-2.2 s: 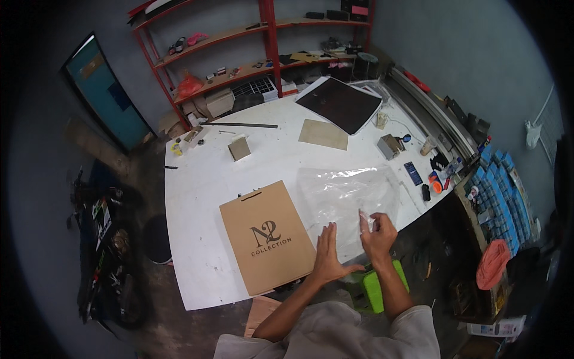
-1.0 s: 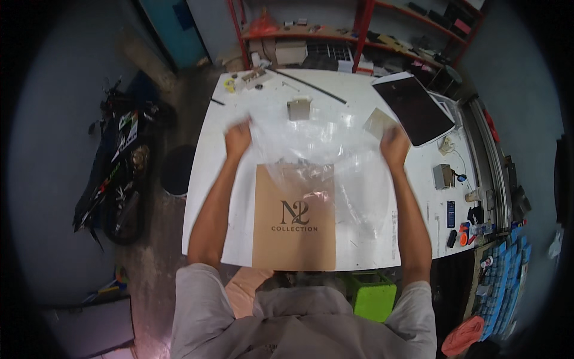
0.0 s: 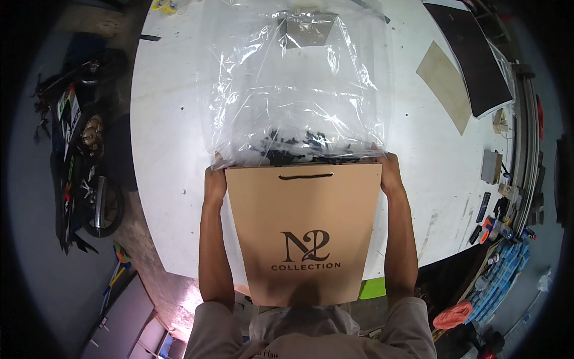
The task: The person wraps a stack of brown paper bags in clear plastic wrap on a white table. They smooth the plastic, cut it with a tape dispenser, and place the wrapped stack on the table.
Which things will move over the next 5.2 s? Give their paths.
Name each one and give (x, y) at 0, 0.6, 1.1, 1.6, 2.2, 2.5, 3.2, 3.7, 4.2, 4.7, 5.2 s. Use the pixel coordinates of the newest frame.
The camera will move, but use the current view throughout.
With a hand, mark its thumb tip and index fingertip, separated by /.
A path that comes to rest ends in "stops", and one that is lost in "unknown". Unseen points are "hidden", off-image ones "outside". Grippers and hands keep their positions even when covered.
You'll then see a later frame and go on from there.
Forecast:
clear plastic bag: (299, 85) (297, 103) (295, 113) (297, 129) (288, 142) (290, 141) (292, 146) (298, 159) (298, 181) (300, 192) (297, 206)
left hand: (219, 152)/(232, 161) (231, 164)/(238, 176) (211, 193)/(228, 187) (190, 205)/(221, 193) (216, 212)/(225, 188) (229, 224)/(232, 203) (229, 227)/(230, 208) (237, 241)/(237, 219) (263, 291)/(257, 275) (224, 243)/(214, 218) (253, 242)/(246, 231)
right hand: (372, 147)/(365, 153) (374, 156)/(368, 157) (375, 172)/(369, 166) (395, 169)/(369, 164) (396, 193)/(384, 179) (387, 212)/(387, 186) (368, 214)/(364, 192) (378, 210)/(368, 196) (351, 275)/(352, 263) (381, 233)/(383, 201) (354, 229)/(356, 215)

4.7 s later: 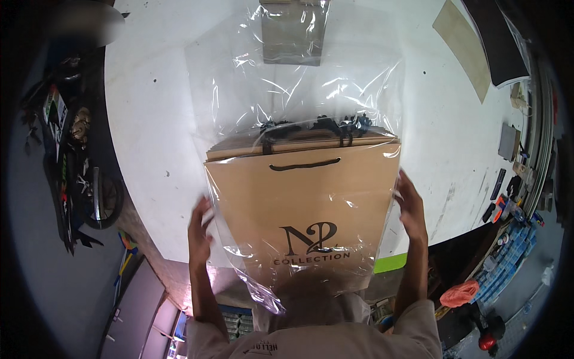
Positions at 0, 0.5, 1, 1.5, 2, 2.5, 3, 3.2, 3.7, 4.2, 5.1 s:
stack of brown paper bags: (305, 214) (305, 211) (302, 213) (324, 228) (348, 322) (321, 296) (329, 305) (333, 283) (316, 305) (307, 316) (290, 338)
clear plastic bag: (300, 162) (298, 178) (299, 207) (311, 220) (331, 291) (319, 266) (329, 270) (334, 250) (318, 273) (285, 304) (277, 303)
left hand: (212, 229)/(203, 197) (247, 224)/(240, 210) (259, 259)/(251, 244) (281, 323)/(271, 315) (281, 330)/(246, 325) (249, 311)/(199, 303) (273, 312)/(208, 291) (266, 269)/(226, 280) (246, 294)/(193, 292) (173, 318)/(164, 313) (157, 254)/(155, 240)
right hand: (397, 214)/(398, 173) (365, 207)/(366, 189) (360, 243)/(362, 226) (319, 250)/(323, 233) (334, 351)/(353, 355) (306, 301)/(288, 296) (309, 303)/(299, 300) (313, 293)/(303, 292) (297, 301)/(288, 299) (302, 308)/(296, 303) (328, 340)/(327, 343)

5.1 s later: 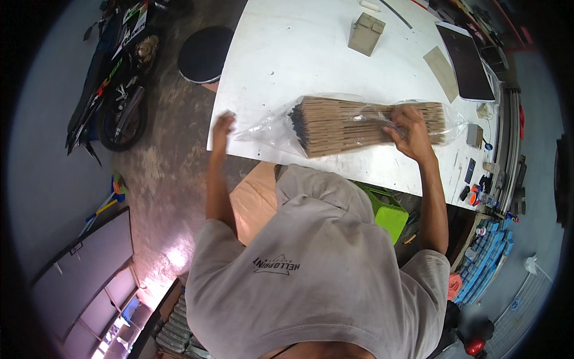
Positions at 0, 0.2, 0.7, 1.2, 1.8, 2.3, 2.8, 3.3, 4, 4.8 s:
stack of brown paper bags: (368, 126) (372, 146) (366, 120) (365, 120) (366, 123) (364, 112) (383, 111) (385, 88) (393, 114) (405, 121)
clear plastic bag: (350, 126) (354, 146) (351, 119) (352, 121) (352, 124) (349, 113) (371, 111) (374, 69) (400, 122) (406, 119)
left hand: (231, 117)/(230, 112) (283, 141)/(279, 140) (300, 133)/(295, 135) (263, 137)/(257, 137) (295, 134)/(292, 127) (288, 147)/(286, 142) (241, 116)/(242, 113) (277, 106)/(292, 78) (353, 137)/(334, 76) (368, 124)/(350, 75)
right hand: (389, 130)/(392, 108) (360, 162)/(357, 115) (363, 140)/(362, 93) (376, 134)/(369, 102) (350, 140)/(346, 91) (352, 129)/(344, 87) (361, 111)/(359, 102) (447, 127)/(453, 112) (423, 158)/(436, 126) (447, 149)/(458, 121)

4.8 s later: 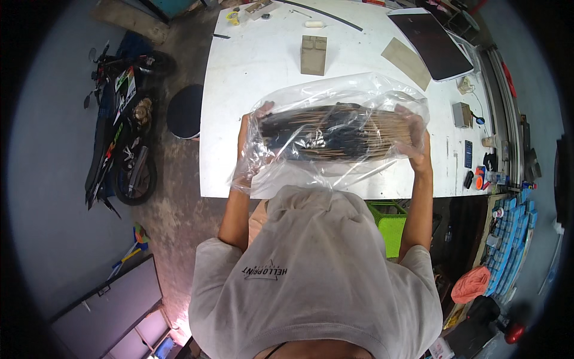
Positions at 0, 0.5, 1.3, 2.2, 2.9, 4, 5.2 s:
stack of brown paper bags: (336, 134) (343, 133) (323, 131) (334, 138) (327, 140) (367, 129) (361, 124)
clear plastic bag: (332, 133) (344, 120) (319, 105) (342, 115) (323, 128) (366, 126) (355, 111)
left hand: (288, 151)/(267, 112) (257, 121)/(257, 111) (182, 82)/(184, 76) (333, 124)/(338, 50) (371, 133)/(344, 117) (397, 112)/(390, 106) (360, 71)/(361, 84)
right hand: (396, 146)/(405, 110) (431, 113)/(421, 109) (433, 89)/(423, 94) (443, 96)/(434, 98) (377, 169)/(388, 111) (385, 157)/(394, 107) (371, 149)/(386, 111)

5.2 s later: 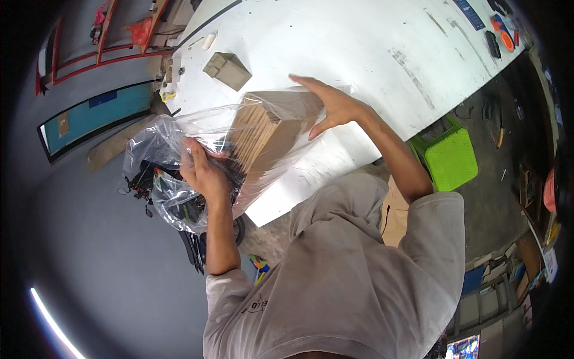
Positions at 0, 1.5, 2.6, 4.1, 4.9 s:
stack of brown paper bags: (265, 139) (292, 173) (282, 172) (274, 180) (276, 173)
clear plastic bag: (233, 153) (279, 180) (276, 177) (267, 184) (269, 178)
left hand: (187, 140)/(203, 142) (212, 238)/(207, 234) (267, 183)/(264, 182) (255, 196)/(250, 187) (268, 195)/(267, 188)
right hand: (311, 135)/(293, 80) (293, 173)/(284, 171) (360, 122)/(349, 117) (287, 156)/(287, 157) (296, 171)/(295, 170)

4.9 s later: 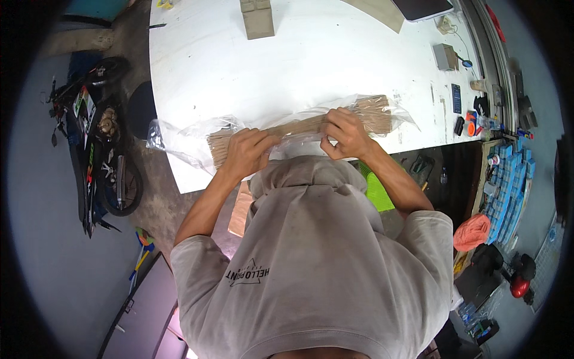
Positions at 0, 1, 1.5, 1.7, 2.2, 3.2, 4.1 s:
left hand: (265, 149)/(277, 141) (268, 151)/(268, 147) (266, 154)/(264, 150) (267, 149)/(266, 149) (260, 149)/(262, 136) (228, 137)/(225, 138) (230, 145)/(239, 141)
right hand: (324, 136)/(330, 134) (412, 125)/(409, 122) (372, 130)/(377, 105) (369, 116)/(371, 112) (368, 107)/(366, 105) (365, 102)/(367, 105) (356, 108)/(361, 109)

